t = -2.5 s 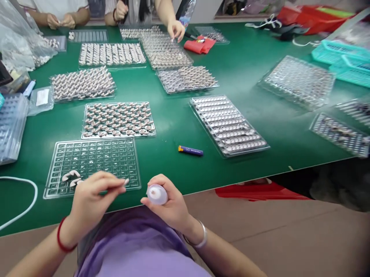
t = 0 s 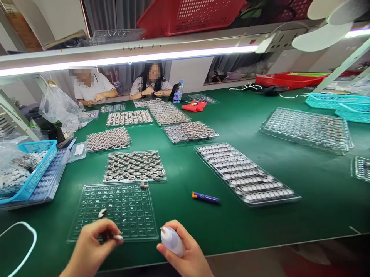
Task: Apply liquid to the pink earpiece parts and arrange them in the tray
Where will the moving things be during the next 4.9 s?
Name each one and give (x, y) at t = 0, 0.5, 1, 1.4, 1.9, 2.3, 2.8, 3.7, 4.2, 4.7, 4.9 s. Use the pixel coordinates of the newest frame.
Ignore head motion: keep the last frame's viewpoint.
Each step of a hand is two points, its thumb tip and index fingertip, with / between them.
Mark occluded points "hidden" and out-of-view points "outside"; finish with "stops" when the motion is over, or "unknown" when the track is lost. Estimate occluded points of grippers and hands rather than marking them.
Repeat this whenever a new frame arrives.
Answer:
translucent squeeze bottle with nozzle: (173, 242) (169, 246) (156, 263) (161, 265) (161, 272) (162, 273) (163, 272) outside outside outside outside
pink earpiece part: (118, 239) (127, 252) (138, 267) (126, 252) (128, 251) (128, 250) (127, 250) (135, 270) (136, 269) (136, 268) (138, 273)
right hand: (160, 244)/(163, 236) (155, 257)/(156, 241) (147, 274)/(149, 247) outside/(156, 251) outside/(154, 255) outside/(153, 255) outside/(155, 255) outside/(143, 275) outside/(143, 275) outside/(141, 272) outside/(147, 267)

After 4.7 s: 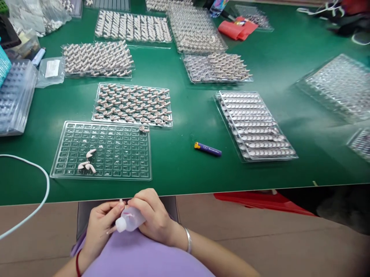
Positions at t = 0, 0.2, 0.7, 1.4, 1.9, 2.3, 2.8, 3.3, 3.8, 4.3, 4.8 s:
translucent squeeze bottle with nozzle: (131, 219) (137, 218) (176, 182) (176, 179) (175, 181) (169, 181) (146, 204) (147, 205) (147, 206) (137, 220) (133, 218)
pink earpiece part: (121, 202) (123, 206) (134, 181) (144, 134) stops
pink earpiece part: (90, 153) (90, 153) (90, 153) (88, 154) (86, 154) (89, 150) (112, 189) (113, 189) (112, 189) (117, 205) (122, 202)
left hand: (126, 204)/(127, 208) (127, 211)/(126, 213) (133, 185)/(136, 182) (140, 136)/(142, 135) (91, 150)/(83, 155) (92, 156)/(85, 159) (104, 196)/(112, 192) (106, 196)/(114, 191) (105, 195)/(113, 191) (121, 210)/(124, 213) (124, 206)/(127, 214)
right hand: (133, 209)/(127, 206) (136, 210)/(133, 204) (159, 184)/(168, 177) (158, 181)/(167, 174) (158, 183)/(166, 176) (156, 188)/(163, 173) (142, 212)/(142, 192) (143, 213)/(142, 193) (144, 213)/(142, 194) (136, 212)/(131, 203) (136, 208)/(128, 204)

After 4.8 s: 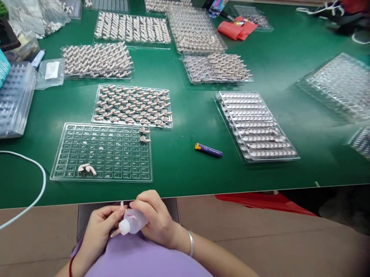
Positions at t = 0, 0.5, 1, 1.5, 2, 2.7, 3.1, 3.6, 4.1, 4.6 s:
translucent squeeze bottle with nozzle: (134, 221) (133, 221) (160, 210) (191, 180) (170, 177) (161, 183) (165, 184) (164, 188) (141, 188) (140, 186)
pink earpiece part: (122, 205) (123, 203) (130, 214) (149, 143) (145, 148) stops
pink earpiece part: (91, 169) (91, 169) (91, 169) (91, 169) (91, 169) (91, 169) (88, 171) (90, 170) (89, 167) (99, 172)
left hand: (124, 208)/(128, 216) (126, 207)/(129, 214) (133, 213)/(132, 213) (144, 143)/(146, 148) (128, 148)/(129, 147) (96, 149)/(93, 154) (90, 168)/(91, 170) (90, 170)/(91, 169) (92, 169)/(91, 164) (98, 175)/(99, 174)
right hand: (136, 210)/(129, 207) (136, 210)/(130, 208) (148, 205)/(152, 198) (172, 180)/(181, 174) (157, 179)/(162, 173) (152, 183)/(154, 177) (153, 183)/(157, 180) (148, 188)/(153, 184) (130, 190)/(133, 182) (127, 191)/(131, 181)

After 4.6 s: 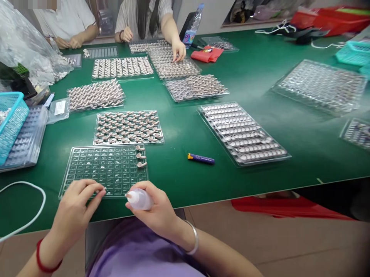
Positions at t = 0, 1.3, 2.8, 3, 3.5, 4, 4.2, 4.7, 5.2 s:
translucent squeeze bottle with nozzle: (140, 200) (148, 204) (146, 222) (148, 221) (138, 238) (135, 237) stops
pink earpiece part: (103, 189) (132, 217) (115, 207) (115, 207) (123, 226) (125, 221) stops
left hand: (103, 193)/(104, 192) (130, 221)/(133, 225) (111, 214)/(115, 210) (111, 214)/(116, 209) (125, 230)/(129, 231) (127, 225)/(132, 228) (127, 223)/(132, 228) stops
right hand: (129, 206)/(131, 196) (135, 230)/(140, 202) (145, 231)/(138, 209) (147, 232)/(141, 210) (137, 229)/(132, 224) (137, 226)/(131, 224) stops

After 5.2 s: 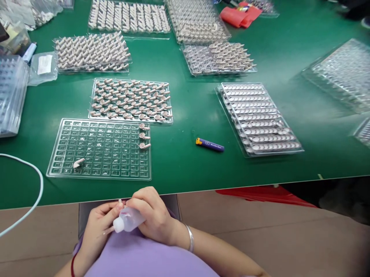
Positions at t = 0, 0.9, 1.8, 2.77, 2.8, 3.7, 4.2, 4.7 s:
translucent squeeze bottle with nozzle: (129, 219) (179, 177) (151, 190) (144, 208) (144, 208) (151, 207) (134, 222) (133, 220)
pink earpiece part: (120, 202) (147, 155) (143, 156) stops
pink earpiece part: (79, 163) (79, 163) (77, 166) (107, 194) (107, 194) (108, 194) (121, 206) (122, 203)
left hand: (124, 204)/(126, 208) (141, 155)/(145, 158) (76, 166)/(76, 163) (103, 200)/(105, 196) (103, 200)/(104, 196) (102, 200)/(105, 196) (123, 208)/(126, 216) (126, 206)/(129, 213)
right hand: (133, 209)/(127, 208) (163, 179)/(171, 171) (144, 198)/(147, 178) (140, 216)/(139, 195) (140, 216)/(139, 195) (146, 217)/(146, 193) (135, 211)/(129, 208) (135, 209)/(129, 207)

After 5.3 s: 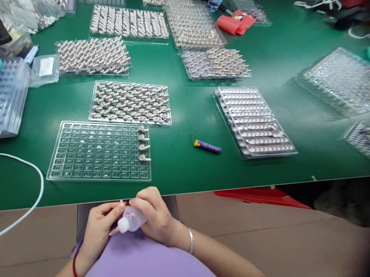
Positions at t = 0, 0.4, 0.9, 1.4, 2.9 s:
translucent squeeze bottle with nozzle: (132, 219) (175, 197) (208, 151) (198, 111) (191, 111)
pink earpiece part: (121, 202) (122, 207) (142, 167) (136, 165) (136, 165)
left hand: (125, 205)/(128, 209) (126, 213)/(127, 213) (143, 168)/(146, 170) (120, 164)/(123, 158) (65, 79)/(69, 78)
right hand: (136, 208)/(129, 206) (167, 210)/(171, 186) (202, 155)/(208, 143) (192, 113)/(200, 106) (158, 88)/(158, 86)

